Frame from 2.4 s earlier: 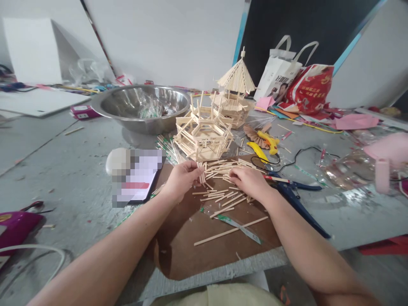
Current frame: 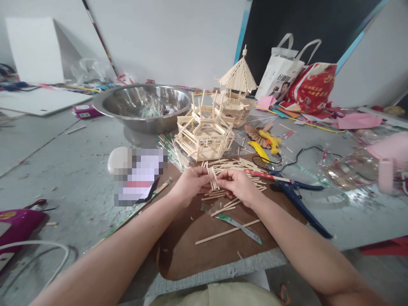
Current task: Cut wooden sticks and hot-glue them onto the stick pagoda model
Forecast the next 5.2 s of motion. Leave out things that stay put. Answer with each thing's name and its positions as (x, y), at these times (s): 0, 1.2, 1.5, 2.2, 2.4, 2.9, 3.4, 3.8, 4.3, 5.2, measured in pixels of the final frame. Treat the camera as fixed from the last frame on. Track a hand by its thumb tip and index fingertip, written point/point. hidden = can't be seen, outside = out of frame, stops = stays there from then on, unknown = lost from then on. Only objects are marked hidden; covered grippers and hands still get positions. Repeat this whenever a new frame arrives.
bundle of short wooden sticks: (212, 178) (212, 178) (212, 179) (212, 181) (212, 182) (208, 180) (211, 181) (208, 180) (202, 174) (198, 164)
left hand: (218, 176)/(214, 178) (221, 179)/(222, 181) (220, 179)/(223, 174) (221, 179)/(220, 180) (221, 177)/(220, 180) (216, 173)/(212, 177) (219, 177)/(219, 181) (216, 173)/(214, 178) (207, 166)/(208, 169) (203, 161)/(202, 169)
right hand: (215, 182)/(218, 182) (213, 187)/(219, 186) (214, 184)/(215, 179) (213, 194)/(211, 172) (212, 197)/(210, 172) (216, 191)/(215, 161) (211, 198)/(210, 172) (233, 175)/(229, 165) (235, 183)/(231, 185) (247, 167)/(244, 169)

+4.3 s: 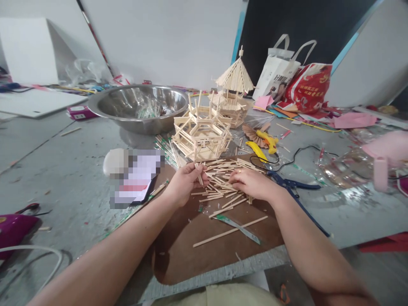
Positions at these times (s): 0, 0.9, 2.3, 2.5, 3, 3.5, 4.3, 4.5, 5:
bundle of short wooden sticks: (200, 175) (195, 165) (202, 169) (202, 168) (202, 168) (198, 176) (207, 181) stops
left hand: (205, 167)/(205, 170) (201, 162)/(199, 170) (214, 175)/(211, 179) (213, 172)/(210, 180) (213, 171)/(209, 180) (207, 168)/(212, 173) (211, 172)/(220, 169) stops
right hand: (233, 184)/(229, 185) (245, 168)/(242, 169) (257, 183)/(254, 184) (259, 185)/(257, 187) (248, 176)/(247, 179) (239, 186)/(238, 189) (213, 185)/(208, 184) (214, 188)/(210, 183) (210, 193)/(214, 186)

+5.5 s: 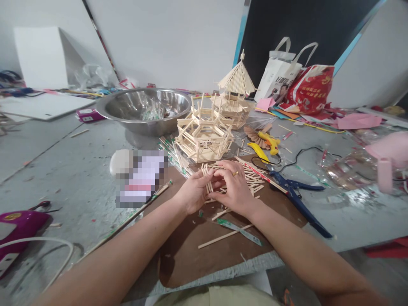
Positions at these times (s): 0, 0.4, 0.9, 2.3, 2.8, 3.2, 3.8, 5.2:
bundle of short wooden sticks: (208, 182) (206, 178) (203, 170) (206, 179) (207, 180) (209, 183) (210, 184) (207, 182)
short wooden stick: hidden hidden hidden (218, 172) (211, 180) (212, 183) (213, 184) (219, 178)
left hand: (216, 172)/(219, 172) (213, 171)/(217, 175) (211, 168)/(213, 173) (212, 171)/(219, 168) (212, 171)/(215, 175) (217, 175)/(221, 175) (221, 180)/(225, 177) (213, 173)/(217, 175)
right hand: (210, 194)/(215, 176) (228, 177)/(229, 171) (247, 178)/(246, 179) (224, 179)/(224, 182) (215, 190)/(217, 185) (212, 196)/(213, 168) (212, 198)/(211, 174) (218, 191)/(221, 165)

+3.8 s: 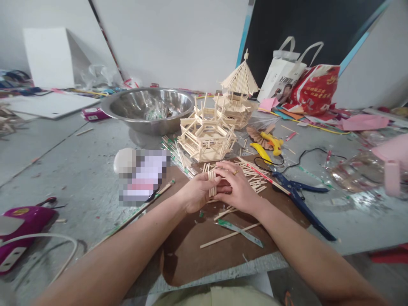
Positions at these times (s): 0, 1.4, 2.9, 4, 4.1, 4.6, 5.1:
bundle of short wooden sticks: (212, 184) (209, 181) (213, 185) (214, 185) (214, 185) (208, 180) (205, 178)
short wooden stick: (215, 184) (221, 177) (215, 185) (216, 185) (216, 185) hidden hidden
left hand: (223, 180)/(228, 176) (216, 172)/(219, 174) (226, 182)/(232, 181) (227, 184)/(233, 183) (227, 184)/(232, 183) (219, 176)/(224, 177) (215, 177)/(220, 178)
right hand: (214, 198)/(213, 173) (220, 191)/(224, 165) (213, 207)/(211, 174) (214, 202)/(212, 176) (214, 202)/(211, 178) (254, 161)/(252, 159) (258, 171)/(253, 171)

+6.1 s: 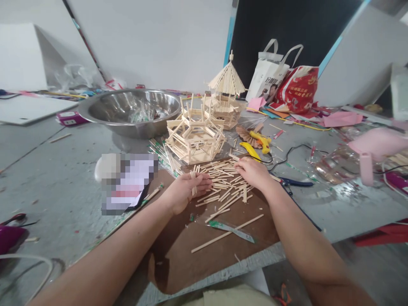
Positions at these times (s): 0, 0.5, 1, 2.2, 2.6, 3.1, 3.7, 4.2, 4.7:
bundle of short wooden sticks: (194, 181) (191, 179) (191, 174) (190, 174) (190, 173) (191, 179) (198, 182) (199, 182) (188, 177)
left hand: (206, 177)/(209, 178) (203, 174)/(205, 174) (200, 171)/(201, 172) (199, 171)/(200, 172) (198, 171)/(200, 171) (199, 171)/(204, 169) (204, 174)/(212, 172) (205, 174)/(212, 172) (198, 168)/(203, 168)
right hand: (239, 169)/(234, 169) (240, 167)/(237, 168) (244, 163)/(242, 163) (231, 174)/(230, 175) (226, 185)/(225, 187) (223, 181)/(224, 183) (207, 191)/(207, 192) (209, 194)/(209, 189) (233, 176)/(233, 179)

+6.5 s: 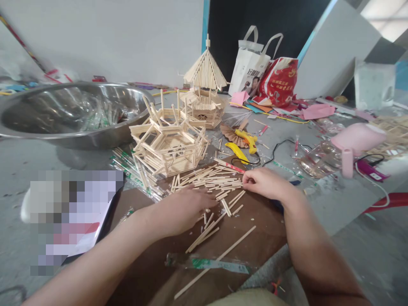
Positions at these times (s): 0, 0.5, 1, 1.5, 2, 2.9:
bundle of short wooden sticks: hidden hidden (189, 173) (201, 184) (202, 186) (205, 188)
short wooden stick: hidden hidden hidden (213, 177) (206, 184) (208, 188)
left hand: (200, 211)/(219, 213) (193, 204)/(210, 204) (203, 169)/(210, 167) (210, 177)/(217, 171) (210, 178)/(219, 176) (215, 183)/(222, 184)
right hand: (246, 185)/(246, 188) (247, 181)/(244, 184) (238, 186)/(240, 189) (223, 186)/(223, 187) (214, 195)/(212, 178) (213, 208)/(213, 174)

